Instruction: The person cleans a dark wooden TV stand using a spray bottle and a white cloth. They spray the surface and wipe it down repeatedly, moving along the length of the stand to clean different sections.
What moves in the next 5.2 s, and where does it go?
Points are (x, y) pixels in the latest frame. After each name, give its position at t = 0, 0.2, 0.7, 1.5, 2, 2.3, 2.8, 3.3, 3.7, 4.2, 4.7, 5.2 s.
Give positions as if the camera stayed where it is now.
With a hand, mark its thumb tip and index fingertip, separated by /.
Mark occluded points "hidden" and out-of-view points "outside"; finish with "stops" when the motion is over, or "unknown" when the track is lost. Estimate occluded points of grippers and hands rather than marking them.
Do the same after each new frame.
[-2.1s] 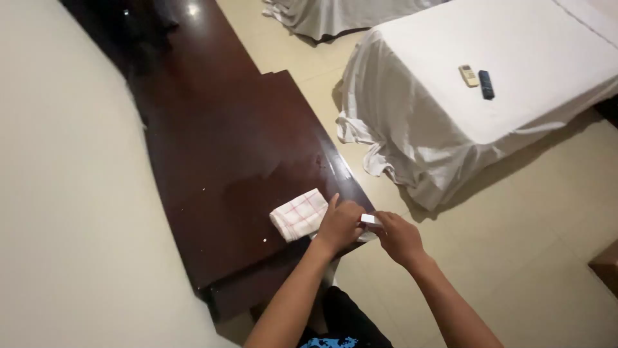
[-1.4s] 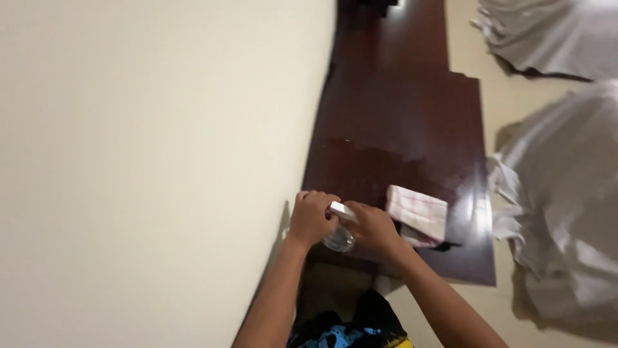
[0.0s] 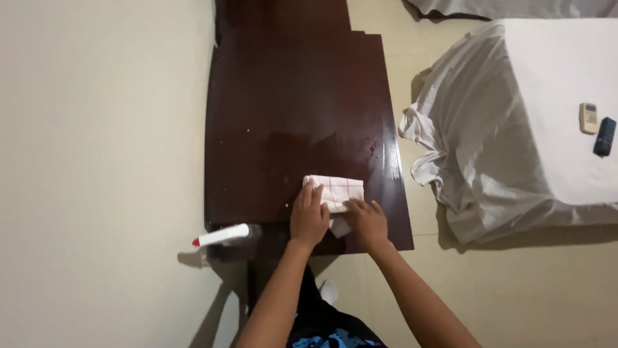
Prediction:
white cloth with pink checks: (334, 195) (334, 180) (358, 141) (377, 87) (378, 119) (373, 81) (352, 90) (357, 63) (361, 100) (347, 64) (343, 75) (351, 103)
left hand: (325, 204)/(319, 183) (329, 191)/(314, 169) (348, 154)/(336, 133) (345, 150)/(341, 130) (344, 153)/(341, 132) (346, 150)/(341, 130) (344, 151)/(338, 135) (346, 148)/(341, 131) (342, 151)/(333, 127) (343, 154)/(328, 131) (338, 150)/(327, 131) (330, 146)/(327, 139)
right hand: (346, 215)/(346, 204) (348, 206)/(346, 189) (366, 176)/(357, 160) (371, 119)/(375, 96) (365, 160)/(374, 134) (363, 115)/(370, 93) (345, 133)/(344, 108) (346, 95)/(354, 76) (353, 140)/(357, 116) (337, 98)/(345, 79) (340, 113)/(342, 91) (347, 141)/(346, 117)

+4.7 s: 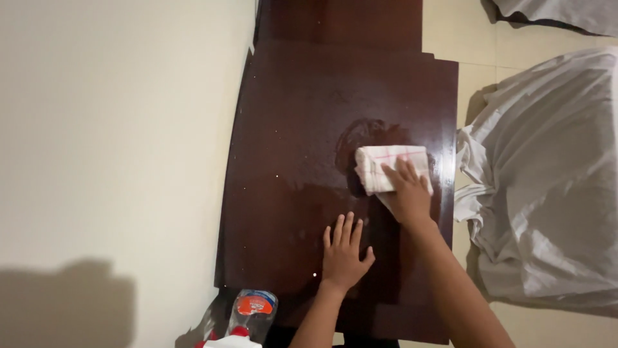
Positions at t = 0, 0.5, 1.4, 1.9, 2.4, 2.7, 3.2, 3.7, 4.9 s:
white cloth with pink checks: (393, 171) (397, 214) (379, 199) (363, 126) (350, 187) (348, 204) (331, 216) (299, 229) (275, 197)
left hand: (369, 249)/(359, 220) (359, 241)/(357, 228) (361, 234)/(342, 211) (364, 230)/(346, 207) (361, 234)/(337, 210) (360, 243)/(352, 216) (325, 228)/(331, 208) (310, 252)/(306, 216) (268, 212)/(281, 191)
right hand: (377, 194)/(384, 165) (381, 234)/(385, 205) (371, 224)/(366, 193) (349, 151)/(352, 121) (351, 213)/(339, 187) (354, 232)/(346, 212) (361, 240)/(375, 212) (334, 230)/(335, 206) (335, 225)/(334, 201)

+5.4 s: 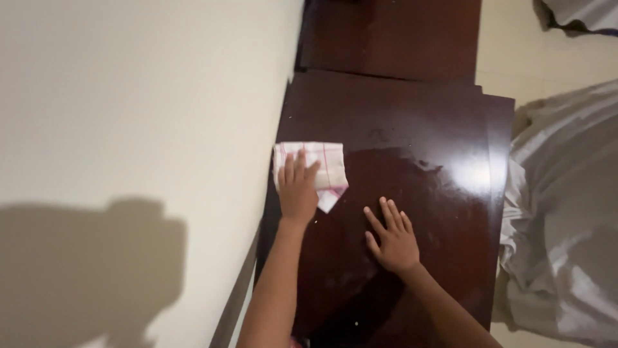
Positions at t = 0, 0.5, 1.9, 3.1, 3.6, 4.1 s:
white cloth with pink checks: (310, 168) (322, 131) (348, 101) (372, 225) (386, 225) (408, 117)
left hand: (311, 184)/(318, 164) (321, 142)/(329, 125) (347, 117)/(357, 98) (340, 210)/(335, 186) (350, 219)/(347, 196) (355, 213)/(350, 188)
right hand: (368, 233)/(367, 207) (367, 247)/(366, 219) (375, 213)/(375, 189) (388, 244)/(378, 225) (367, 253)/(370, 222) (383, 134)/(394, 109)

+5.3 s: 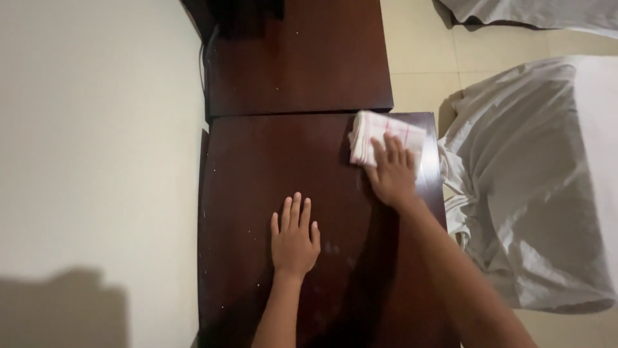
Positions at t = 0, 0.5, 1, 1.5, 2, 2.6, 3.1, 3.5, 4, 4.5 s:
white cloth with pink checks: (387, 142) (386, 185) (402, 187) (378, 215) (389, 208) (388, 163) (335, 145) (246, 137) (284, 128) (378, 137)
right hand: (368, 164)/(375, 138) (366, 209)/(375, 182) (384, 213)/(390, 184) (359, 243)/(364, 214) (374, 236)/(377, 207) (370, 191)/(376, 160) (327, 175)/(322, 145) (248, 169)/(226, 145) (298, 151)/(269, 144) (381, 157)/(366, 139)

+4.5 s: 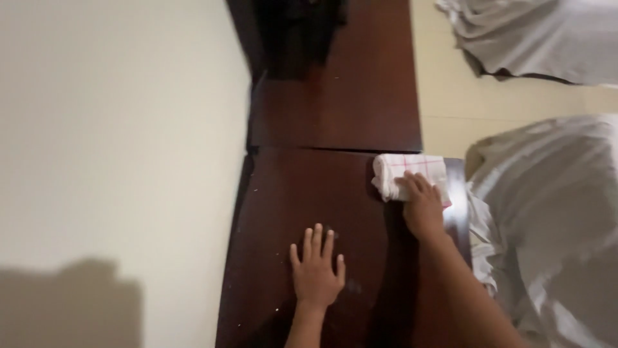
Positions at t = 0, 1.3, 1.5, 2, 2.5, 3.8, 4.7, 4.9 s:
white cloth with pink checks: (410, 179) outside outside (424, 291) (416, 298) (421, 315) (410, 199) (413, 233)
left hand: (339, 255)/(329, 231) (344, 269)/(334, 239) (371, 316)/(373, 283) (366, 306)/(369, 274) (375, 293)/(375, 262) (371, 298)/(372, 267) (369, 295)/(370, 265) (370, 291)/(372, 261)
right hand: (411, 199)/(398, 180) outside outside (414, 316)/(417, 284) (411, 326)/(405, 291) (411, 335)/(413, 306) (408, 220)/(400, 194) (411, 256)/(405, 230)

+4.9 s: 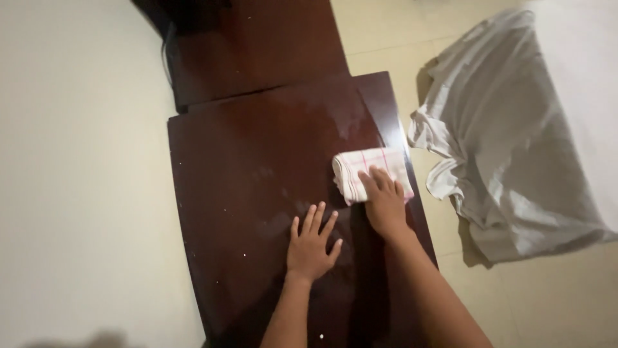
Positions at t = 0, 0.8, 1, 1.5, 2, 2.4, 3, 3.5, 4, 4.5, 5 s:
white cloth with pink checks: (372, 175) (404, 310) (404, 318) (412, 300) (408, 273) (398, 263) (383, 244) (386, 265) (385, 262) (384, 267) (368, 221)
left hand: (339, 241)/(335, 212) (338, 240)/(332, 211) (338, 243)/(330, 215) (357, 301)/(343, 275) (353, 291)/(339, 264) (350, 288)/(337, 261) (350, 293)/(336, 265) (348, 295)/(336, 265) (347, 294)/(335, 264) (346, 298)/(335, 267) (346, 298)/(336, 270)
right hand: (374, 198)/(363, 174) (404, 330)/(394, 307) (401, 338)/(391, 315) (413, 317)/(401, 298) (400, 297)/(400, 267) (398, 289)/(389, 258) (374, 266)/(371, 238) (376, 289)/(374, 259) (376, 287)/(374, 257) (375, 292)/(373, 263) (362, 240)/(357, 216)

